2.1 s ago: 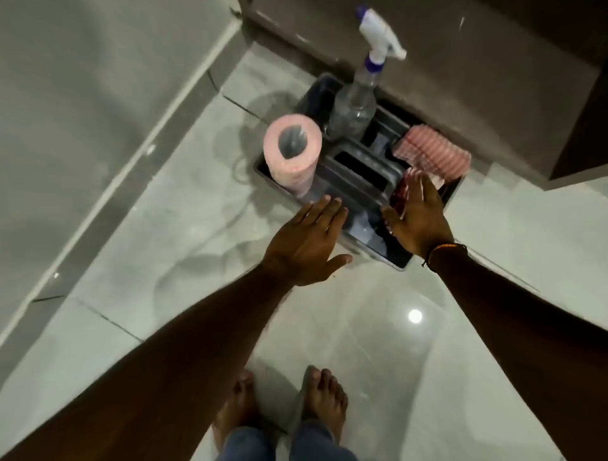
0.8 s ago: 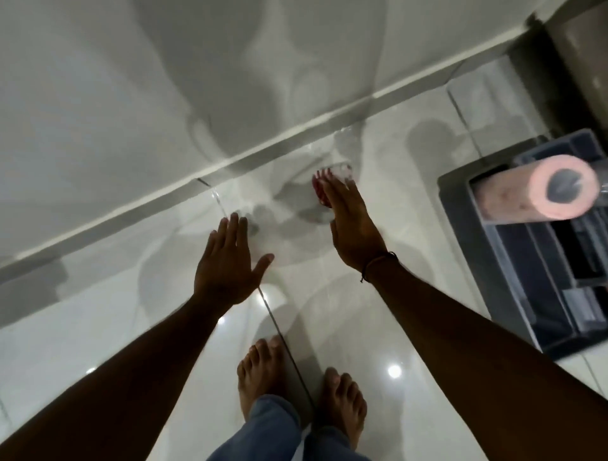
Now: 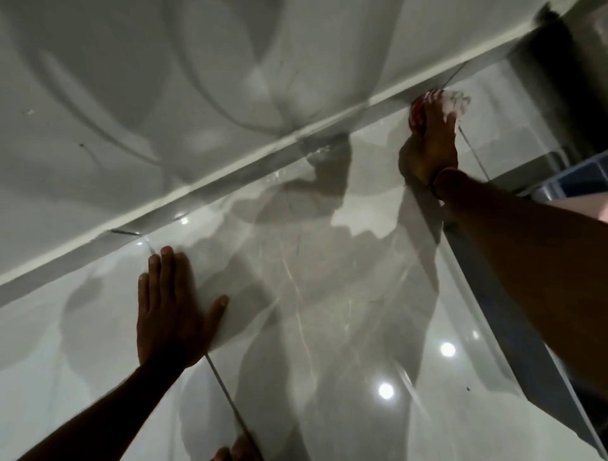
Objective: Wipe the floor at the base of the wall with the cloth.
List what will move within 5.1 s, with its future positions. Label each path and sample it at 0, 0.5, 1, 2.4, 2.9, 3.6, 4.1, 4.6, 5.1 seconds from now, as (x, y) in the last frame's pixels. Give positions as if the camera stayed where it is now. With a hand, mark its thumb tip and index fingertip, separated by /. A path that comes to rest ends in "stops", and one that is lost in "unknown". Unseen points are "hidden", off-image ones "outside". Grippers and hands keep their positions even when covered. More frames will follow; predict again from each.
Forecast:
red and white checked cloth: (437, 108) (242, 199) (219, 209) (210, 217) (344, 145) (267, 181) (237, 198) (408, 116) (347, 149)
right hand: (422, 135)/(433, 103) (249, 233)/(223, 195) (239, 242)/(206, 212) (208, 248)/(186, 215) (351, 170)/(326, 142) (258, 216)/(251, 184) (257, 223)/(220, 200) (402, 147)/(391, 123) (329, 179)/(326, 147)

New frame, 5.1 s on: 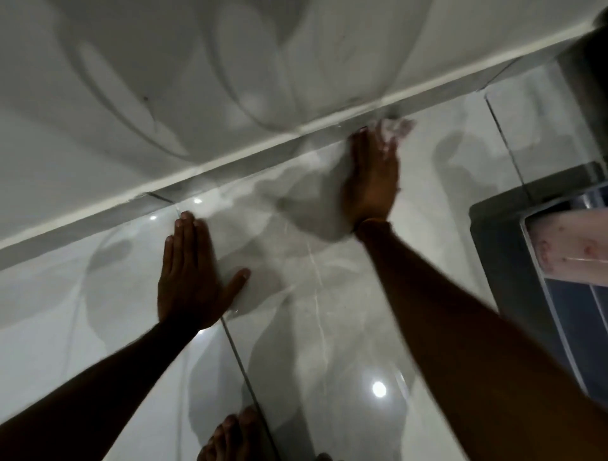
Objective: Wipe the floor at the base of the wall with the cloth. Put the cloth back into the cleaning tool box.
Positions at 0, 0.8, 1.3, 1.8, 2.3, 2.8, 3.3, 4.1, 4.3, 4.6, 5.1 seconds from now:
red and white checked cloth: (383, 137) (301, 161) (487, 99) (325, 158) (226, 192) (392, 130) (471, 104) (207, 201) (246, 244) (513, 426) outside
left hand: (245, 268)/(195, 221) (244, 268)/(192, 222) (244, 270)/(194, 221) (243, 266)/(192, 221) (238, 268)/(187, 225) (244, 267)/(188, 222) (243, 266)/(190, 220) (240, 275)/(195, 227) (240, 297)/(183, 229) (423, 409)/(371, 280) outside
right hand: (361, 166)/(361, 134) (311, 197)/(281, 169) (462, 133)/(462, 108) (299, 195)/(305, 158) (229, 233)/(207, 197) (400, 158)/(376, 131) (439, 131)/(443, 108) (210, 229)/(190, 209) (241, 263)/(229, 235) (533, 418)/(509, 369) outside

